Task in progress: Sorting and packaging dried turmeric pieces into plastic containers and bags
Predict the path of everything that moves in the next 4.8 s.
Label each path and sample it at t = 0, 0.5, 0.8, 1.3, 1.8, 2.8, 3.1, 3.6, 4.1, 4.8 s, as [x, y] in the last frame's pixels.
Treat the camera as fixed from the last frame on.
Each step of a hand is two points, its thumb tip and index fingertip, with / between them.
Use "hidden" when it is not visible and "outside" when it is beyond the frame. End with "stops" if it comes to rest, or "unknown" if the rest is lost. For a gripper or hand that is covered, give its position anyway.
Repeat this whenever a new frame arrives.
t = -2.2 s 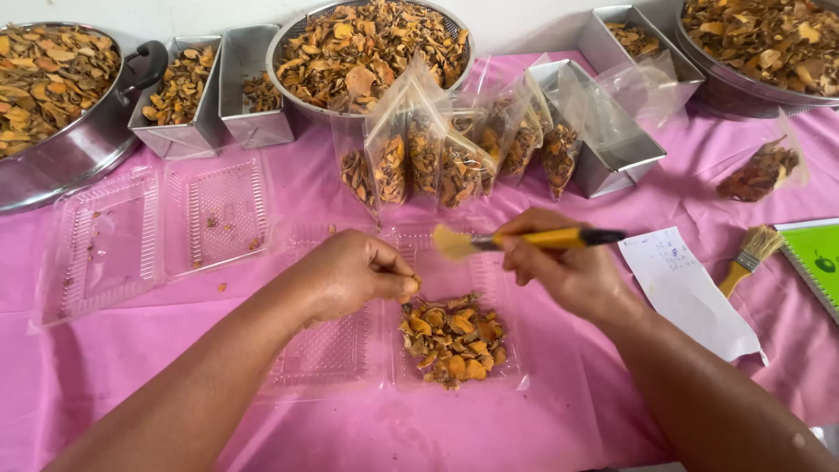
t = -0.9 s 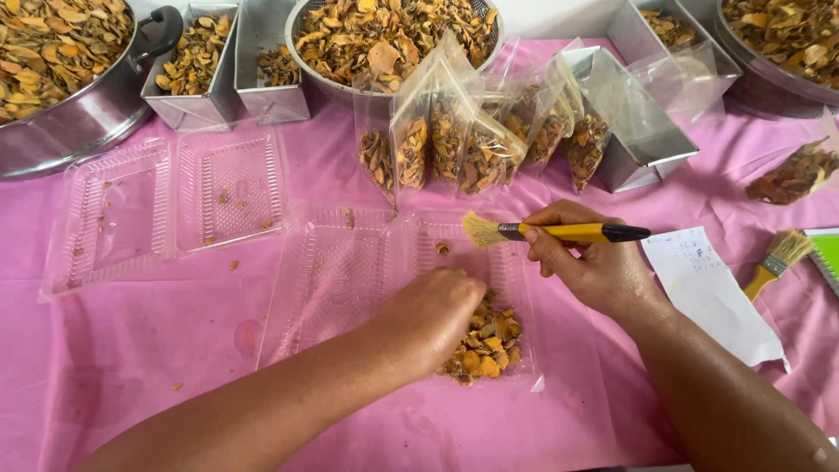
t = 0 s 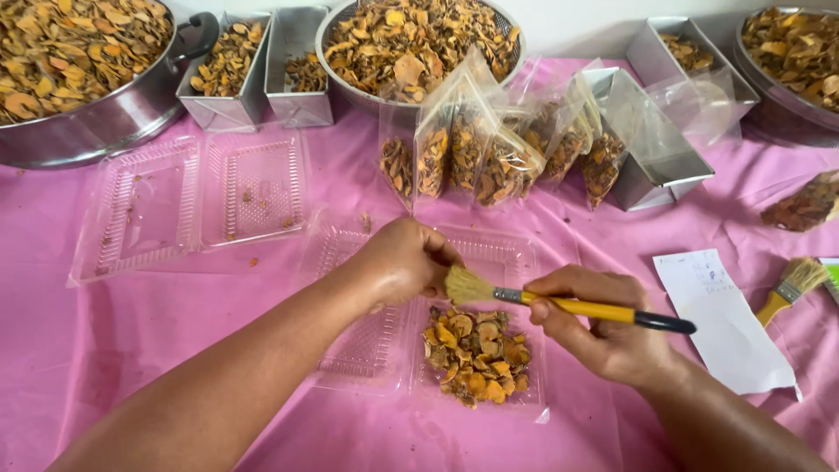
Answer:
yellow-handled brush with black tip: [570, 304] [587, 308] [577, 301] [571, 254] [562, 255] [558, 260] [556, 260] [584, 283] [552, 331] [598, 299]
pinch of dried turmeric slices: [443, 285] [455, 283] [455, 270] [456, 261] [456, 252] stops
dried turmeric slice: hidden hidden hidden hidden hidden hidden hidden [442, 313] [449, 288] [450, 312]
left hand: [456, 287]/[464, 275] [456, 281]/[454, 276] [454, 268]/[454, 260] [466, 250]/[466, 261] [458, 342]/[465, 356] [436, 346]/[450, 359] [409, 355]/[426, 370] [424, 313]/[437, 330] [436, 296]/[444, 284] [443, 301]/[445, 289]
right hand: [533, 310]/[523, 293] [549, 314]/[539, 309] [541, 305]/[529, 301] [544, 250]/[539, 247] [537, 254]/[536, 259] [535, 256]/[534, 263] [534, 259]/[533, 264] [552, 284]/[540, 274] [528, 335]/[513, 337] [575, 293]/[560, 291]

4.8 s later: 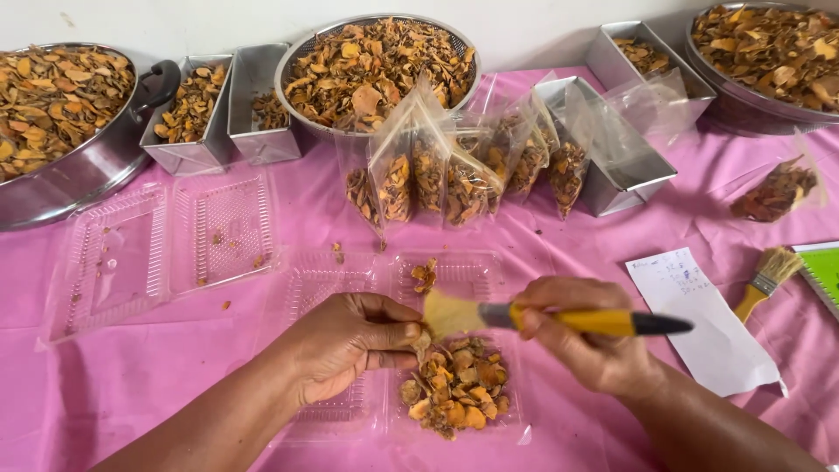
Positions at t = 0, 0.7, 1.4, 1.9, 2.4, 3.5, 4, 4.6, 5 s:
yellow-handled brush with black tip: [557, 320] [568, 270] [529, 276] [524, 278] [538, 276] [560, 294] [571, 262] [533, 275] [533, 276]
dried turmeric slice: [421, 341] [431, 277] hidden hidden hidden hidden hidden hidden hidden
dried turmeric slice: hidden hidden hidden hidden [433, 355] [428, 286] hidden hidden hidden
left hand: [413, 331]/[415, 318] [418, 273]/[424, 281] [462, 338]/[458, 351] [438, 386]/[451, 390] [414, 351]/[465, 339] [417, 280]/[426, 238] [440, 303]/[455, 287] [453, 357]/[460, 363] [434, 377]/[439, 389]
right hand: [534, 316]/[520, 314] [533, 264]/[524, 260] [505, 272]/[498, 274] [500, 275]/[502, 283] [508, 273]/[507, 279] [528, 292]/[514, 283] [533, 252]/[522, 243] [505, 270]/[499, 269] [508, 269]/[499, 272]

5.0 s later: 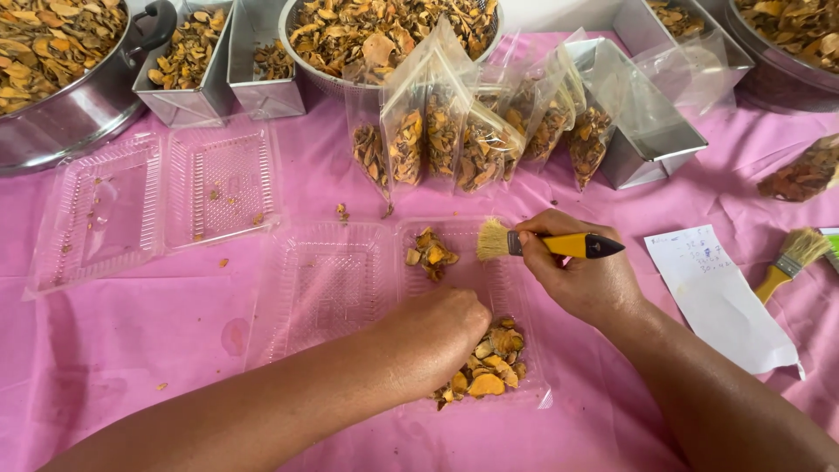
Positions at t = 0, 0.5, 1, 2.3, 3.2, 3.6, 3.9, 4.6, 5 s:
yellow-handled brush with black tip: [551, 244] [555, 245] [564, 245] [575, 316] [564, 307] [553, 316] stops
dried turmeric slice: hidden hidden [455, 318] [442, 288] [443, 224] hidden hidden hidden hidden
left hand: [440, 345]/[445, 357] [428, 332]/[463, 340] [454, 318]/[455, 312] [448, 284]/[451, 281] [436, 223]/[463, 219] [435, 230]/[446, 238] [438, 231]/[447, 238] [440, 237]/[448, 244] [434, 232]/[444, 242]
right hand: [524, 236]/[515, 239] [525, 238]/[516, 237] [532, 236]/[520, 231] [537, 308]/[514, 299] [528, 293]/[505, 293] [515, 301]/[495, 301] stops

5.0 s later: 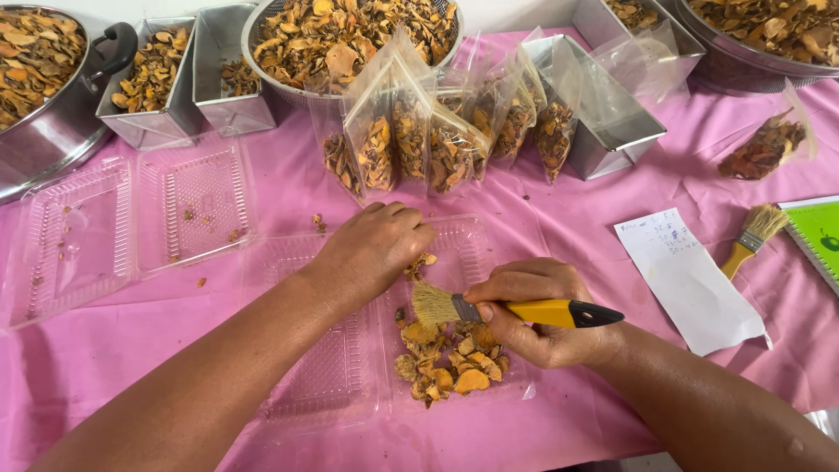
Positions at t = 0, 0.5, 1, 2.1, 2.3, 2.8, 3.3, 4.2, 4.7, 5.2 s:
yellow-handled brush with black tip: [518, 309] [530, 283] [552, 262] [523, 261] [523, 263] [527, 263] [534, 263] [520, 326] [555, 239] [535, 254]
dried turmeric slice: hidden [425, 245] [407, 248] hidden hidden hidden hidden hidden hidden hidden
dried turmeric slice: hidden hidden hidden hidden hidden hidden [418, 321] [400, 285] [419, 254] hidden
left hand: [408, 236]/[418, 244] [423, 243]/[437, 238] [415, 237]/[419, 223] [446, 370]/[451, 372] [438, 360]/[446, 364] [425, 370]/[442, 372] [425, 316]/[437, 291] [408, 279]/[409, 247] [421, 248]/[433, 255] [466, 375]/[472, 368]
right hand: [480, 301]/[464, 302] [498, 271]/[481, 269] [521, 244]/[506, 243] [498, 250]/[486, 246] [498, 252]/[486, 246] [498, 254]/[488, 246] [502, 245]/[490, 245] [485, 318]/[475, 315] [524, 226]/[511, 216] [502, 243]/[493, 232]

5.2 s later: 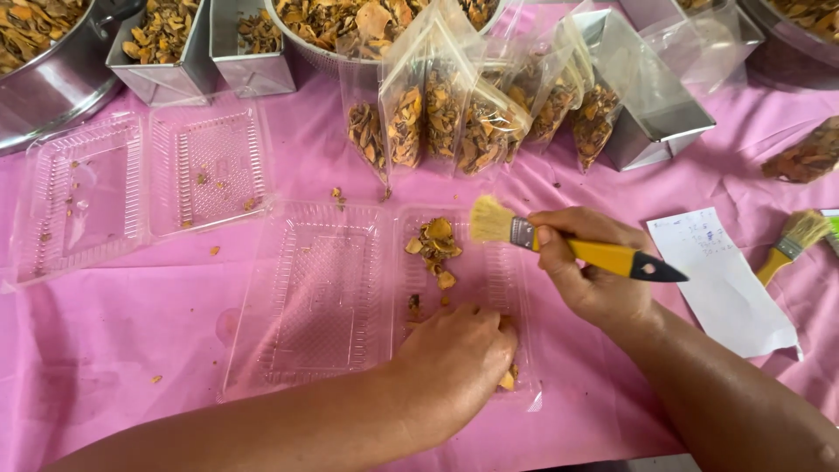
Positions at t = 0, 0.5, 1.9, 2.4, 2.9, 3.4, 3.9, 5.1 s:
yellow-handled brush with black tip: [577, 246] [582, 271] [555, 295] [551, 302] [541, 325] [537, 300] [534, 300] [535, 293]
left hand: [485, 364]/[492, 358] [462, 333]/[484, 326] [447, 216]/[447, 224] [392, 248]/[440, 222] [444, 406]/[451, 398] [476, 376]/[487, 352] [461, 380]/[482, 345] [459, 376]/[514, 338]
right hand: [542, 232]/[531, 219] [549, 253]/[535, 240] [518, 280]/[501, 280] [513, 288]/[496, 286] [503, 314]/[490, 298] [510, 290]/[498, 280] [504, 290]/[495, 280] [507, 284]/[494, 270]

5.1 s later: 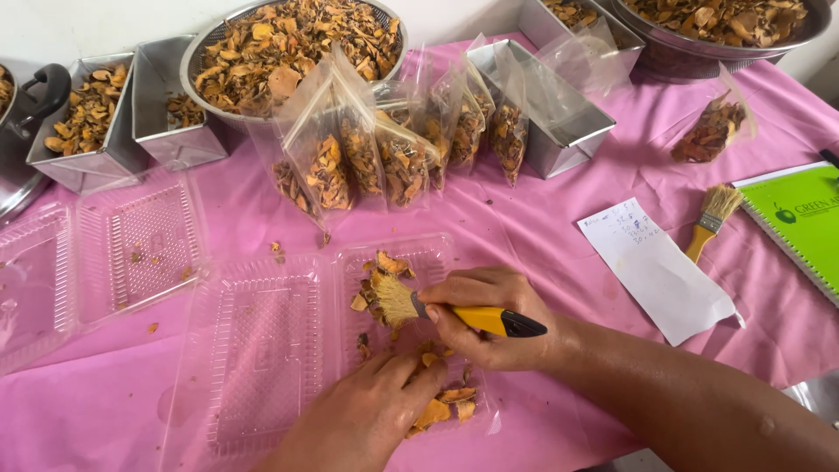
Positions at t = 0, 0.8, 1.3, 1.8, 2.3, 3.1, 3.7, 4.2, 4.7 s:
yellow-handled brush with black tip: [459, 313] [465, 314] [517, 313] [530, 289] [493, 315] [514, 241] [509, 230] [500, 241] [501, 283]
pinch of dried turmeric slices: hidden hidden [392, 320] [384, 326] [380, 321] [374, 302] hidden hidden hidden
dried turmeric slice: hidden hidden hidden hidden hidden hidden hidden [419, 375] [377, 295]
left hand: [414, 411]/[459, 361] [400, 375]/[411, 370] [375, 348]/[397, 305] [365, 357]/[397, 319] [360, 352]/[392, 287] [361, 309]/[355, 246] [370, 326]/[380, 321] [412, 372]/[417, 366] [377, 306]/[371, 273]
right hand: [431, 310]/[417, 298] [431, 311]/[422, 299] [484, 301]/[468, 285] [489, 284]/[470, 281] [454, 319]/[442, 326] [476, 235]/[464, 237] [472, 221]/[464, 231] [464, 237]/[457, 244] [466, 284]/[453, 280]

